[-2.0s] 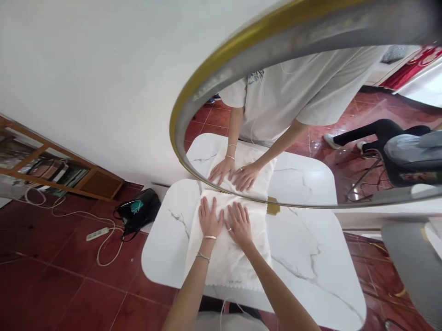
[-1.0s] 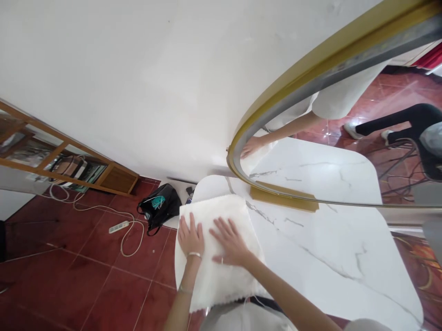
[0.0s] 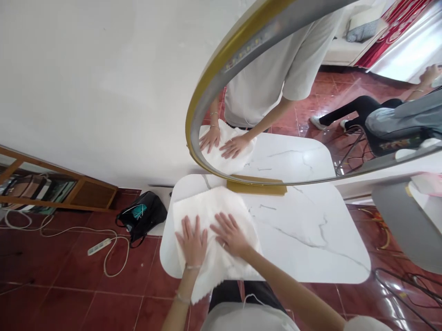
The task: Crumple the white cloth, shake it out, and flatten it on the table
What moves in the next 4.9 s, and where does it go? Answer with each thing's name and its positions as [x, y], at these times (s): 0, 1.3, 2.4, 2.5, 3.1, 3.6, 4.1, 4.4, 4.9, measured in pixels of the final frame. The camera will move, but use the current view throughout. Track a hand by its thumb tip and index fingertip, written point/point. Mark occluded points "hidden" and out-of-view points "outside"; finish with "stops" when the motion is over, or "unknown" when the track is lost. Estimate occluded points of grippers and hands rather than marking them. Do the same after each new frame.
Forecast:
white cloth: [215, 239] [260, 259] [308, 256] [314, 256] [316, 244] [322, 251] [379, 292] [396, 315] outside
left hand: [204, 229]/[198, 217] [245, 251]/[245, 235] [293, 249]/[294, 231] [301, 251]/[300, 232] [283, 201]/[277, 196] [300, 215]/[303, 211] [343, 239]/[347, 245] [406, 270]/[399, 279] outside/[440, 304]
right hand: [218, 237]/[210, 226] [260, 264]/[254, 249] [302, 259]/[304, 241] [309, 260]/[310, 242] [314, 237]/[310, 223] [323, 228]/[318, 217] [362, 245]/[362, 245] [394, 288]/[393, 281] [401, 318]/[387, 306]

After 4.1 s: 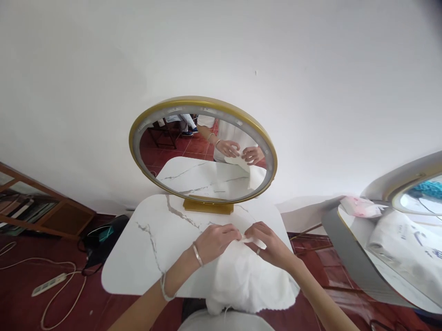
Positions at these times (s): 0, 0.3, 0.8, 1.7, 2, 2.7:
white cloth: [249, 278] [225, 274] [196, 267] [214, 229] [226, 187] [238, 156]
left hand: [232, 235]/[238, 243] [223, 236]/[225, 245] [197, 229]/[202, 236] [173, 190]/[172, 194] [187, 132]/[188, 132] [258, 133]/[256, 128]
right hand: [248, 242]/[246, 241] [242, 263]/[246, 260] [217, 269]/[222, 268] [276, 254]/[275, 255] [306, 195]/[312, 193] [254, 152]/[257, 144]

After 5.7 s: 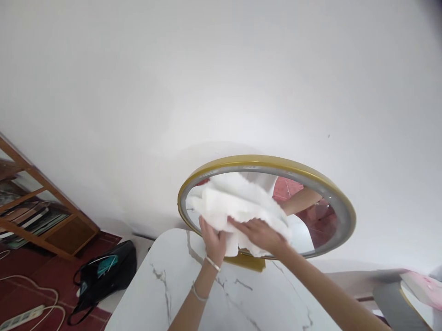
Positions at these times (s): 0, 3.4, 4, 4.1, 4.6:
white cloth: [238, 210] [260, 271] [252, 305] stops
left hand: [219, 225]/[214, 214] [252, 269]/[261, 262] [225, 279]/[225, 271] [224, 275]/[223, 268] [221, 271]/[220, 269]

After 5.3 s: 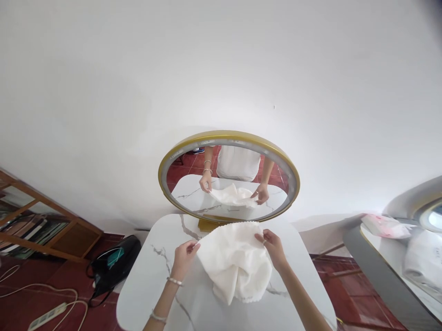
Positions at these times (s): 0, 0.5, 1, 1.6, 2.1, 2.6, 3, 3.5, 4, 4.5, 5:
white cloth: [235, 259] [262, 279] [281, 322] [264, 269] [267, 259] [277, 254] [288, 282] [278, 251] [287, 279] [283, 292] [256, 284]
left hand: [201, 244]/[200, 248] [190, 263]/[189, 266] [207, 271]/[205, 287] [249, 253]/[251, 239] [252, 232]/[250, 222] unknown
right hand: [256, 234]/[260, 238] [321, 275]/[335, 282] [392, 321]/[399, 296] [269, 261]/[266, 247] [256, 234]/[251, 224] [277, 226]/[277, 217] [298, 280]/[298, 260] [290, 249]/[288, 235] [304, 283]/[305, 264] [304, 279]/[310, 272] [262, 260]/[269, 246]

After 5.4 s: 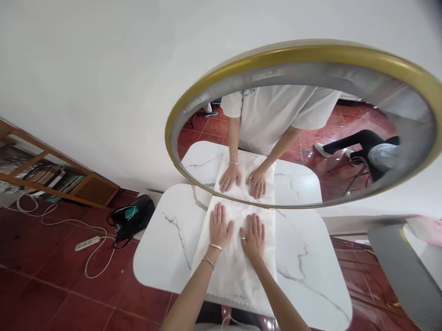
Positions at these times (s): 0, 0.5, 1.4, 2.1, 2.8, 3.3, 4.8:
white cloth: [236, 253] [199, 227] [175, 270] [195, 234] [208, 260] [225, 258] [269, 280]
left hand: [230, 221]/[223, 206] [194, 202]/[190, 190] [158, 261]/[144, 250] [187, 216]/[185, 205] [200, 236]/[197, 223] [214, 236]/[212, 223] [243, 232]/[245, 230]
right hand: [242, 229]/[250, 216] [201, 209]/[205, 196] [171, 294]/[163, 268] [198, 225]/[192, 217] [207, 264]/[204, 238] [223, 253]/[220, 239] [272, 243]/[267, 231]

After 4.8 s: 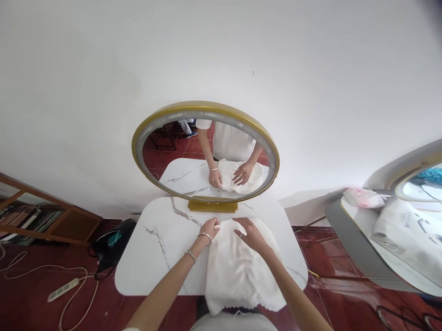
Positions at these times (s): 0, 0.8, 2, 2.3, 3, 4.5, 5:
white cloth: [242, 265] [241, 267] [242, 160] [242, 172] [195, 144] [174, 153] [211, 212]
left hand: [217, 229]/[220, 227] [218, 223]/[221, 230] [264, 132]/[257, 126] [282, 146]/[271, 147] [143, 122]/[154, 124] [146, 163]/[143, 158] [194, 212]/[193, 208]
right hand: [237, 230]/[232, 221] [266, 256]/[275, 257] [276, 154]/[293, 146] [273, 158]/[273, 161] [164, 122]/[162, 112] [164, 160]/[156, 143] unknown

